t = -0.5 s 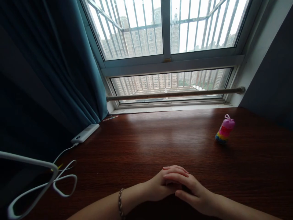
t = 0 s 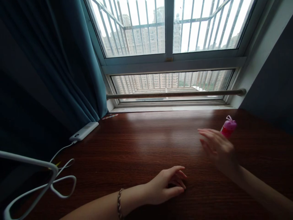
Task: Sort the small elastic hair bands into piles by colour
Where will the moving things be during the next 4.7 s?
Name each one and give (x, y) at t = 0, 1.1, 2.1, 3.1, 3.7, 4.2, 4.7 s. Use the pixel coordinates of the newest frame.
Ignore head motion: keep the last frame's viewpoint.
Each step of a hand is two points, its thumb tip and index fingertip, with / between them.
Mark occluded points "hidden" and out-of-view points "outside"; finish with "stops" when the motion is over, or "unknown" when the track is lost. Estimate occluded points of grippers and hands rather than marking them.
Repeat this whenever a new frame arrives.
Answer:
clear plastic bottle: (226, 132) (192, 146) (173, 156) (170, 153) stops
pink cap with loop: (230, 125) (208, 137) (190, 157) (188, 156) (189, 156) (188, 157) (191, 160)
bunch of colourful elastic hair bands: (226, 133) (191, 147) (173, 157) (170, 153) stops
left hand: (183, 193)/(187, 171) (185, 196)/(188, 193) (172, 164)/(163, 154) (163, 150)/(160, 152) stops
right hand: (202, 143)/(199, 135) (205, 138)/(203, 134) (190, 152)/(186, 157) (188, 161)/(185, 151) (187, 161)/(185, 152) (188, 159)/(185, 151) (191, 165)/(185, 150)

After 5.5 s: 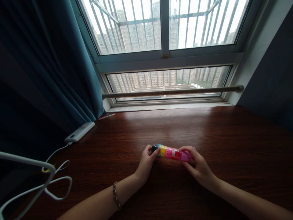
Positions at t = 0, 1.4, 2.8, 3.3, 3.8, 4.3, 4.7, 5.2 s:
clear plastic bottle: (167, 152) (165, 152) (164, 150) (165, 150) (165, 150) (138, 132) (111, 140) (120, 133)
bunch of colourful elastic hair bands: (166, 152) (165, 152) (164, 150) (164, 150) (165, 150) (137, 132) (111, 140) (119, 133)
left hand: (159, 149)/(157, 150) (156, 147)/(157, 149) (154, 145)/(156, 147) (154, 145)/(156, 147) (154, 145)/(156, 147) (128, 131)/(130, 130) (127, 139)/(126, 132) (130, 136)/(131, 140)
right hand: (185, 161)/(181, 152) (183, 160)/(182, 152) (186, 157)/(185, 144) (185, 159)/(184, 142) (186, 157)/(184, 144) (151, 145)/(151, 131) (126, 145)/(125, 136) (125, 150)/(123, 139)

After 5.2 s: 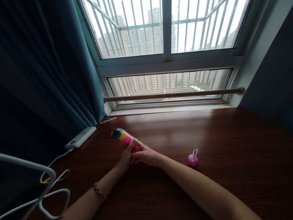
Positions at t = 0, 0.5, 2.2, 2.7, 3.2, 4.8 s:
right hand: (132, 156)/(129, 144) (134, 146)/(133, 149) (133, 156)/(130, 142) (131, 159)/(128, 148) (134, 146)/(132, 151) (135, 148)/(133, 144)

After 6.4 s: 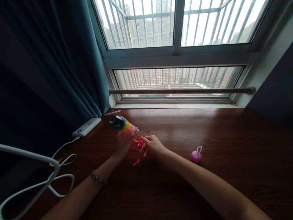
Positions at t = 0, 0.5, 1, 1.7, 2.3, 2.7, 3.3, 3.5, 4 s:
clear plastic bottle: (125, 126) (129, 125) (126, 125) (134, 127) (131, 126) (130, 125) (131, 125) (129, 124) (136, 127)
bunch of colourful elastic hair bands: (128, 129) (134, 128) (130, 126) (136, 126) (135, 128) (142, 141) (140, 147) stops
left hand: (137, 131)/(135, 128) (138, 131)/(138, 127) (133, 128)/(138, 125) (141, 132)/(147, 133) (139, 132)/(142, 133) (140, 133)/(138, 129) (140, 132)/(138, 129) (138, 130)/(139, 129) (142, 133)/(148, 136)
right hand: (140, 137)/(138, 142) (142, 140)/(141, 137) (143, 137)/(142, 132) (138, 144)/(135, 140) (139, 139)/(138, 140) (139, 140)/(140, 139) (141, 140)/(144, 141) (141, 140)/(143, 138) (137, 147)/(134, 136)

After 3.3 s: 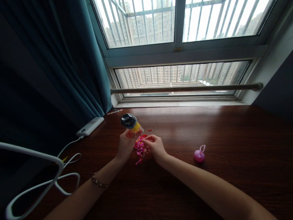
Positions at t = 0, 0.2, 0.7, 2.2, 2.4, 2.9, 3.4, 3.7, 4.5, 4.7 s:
left hand: (141, 131)/(140, 128) (139, 129)/(140, 128) (144, 132)/(150, 135) (139, 130)/(139, 128) (137, 129)/(141, 127) (142, 132)/(148, 133) (137, 130)/(143, 131) (141, 132)/(141, 130) (138, 129)/(141, 128) (137, 129)/(144, 129)
right hand: (142, 139)/(145, 140) (143, 139)/(145, 137) (138, 147)/(135, 135) (142, 139)/(142, 135) (142, 139)/(140, 131) (142, 143)/(139, 138) (140, 137)/(139, 138) (141, 137)/(141, 139) (143, 139)/(142, 132) (141, 140)/(138, 132)

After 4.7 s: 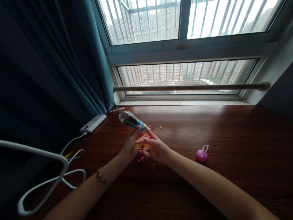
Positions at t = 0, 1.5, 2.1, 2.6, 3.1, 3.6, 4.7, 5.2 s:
left hand: (140, 127)/(148, 127) (145, 131)/(145, 127) (140, 126)/(145, 125) (144, 130)/(149, 130) (140, 127)/(145, 129) (146, 132)/(143, 128) (141, 129)/(149, 129) (138, 129)/(144, 129)
right hand: (144, 138)/(141, 130) (145, 141)/(143, 141) (146, 137)/(145, 128) (143, 142)/(141, 134) (145, 135)/(143, 136) (143, 139)/(145, 137) (144, 139)/(141, 135) (144, 135)/(143, 136)

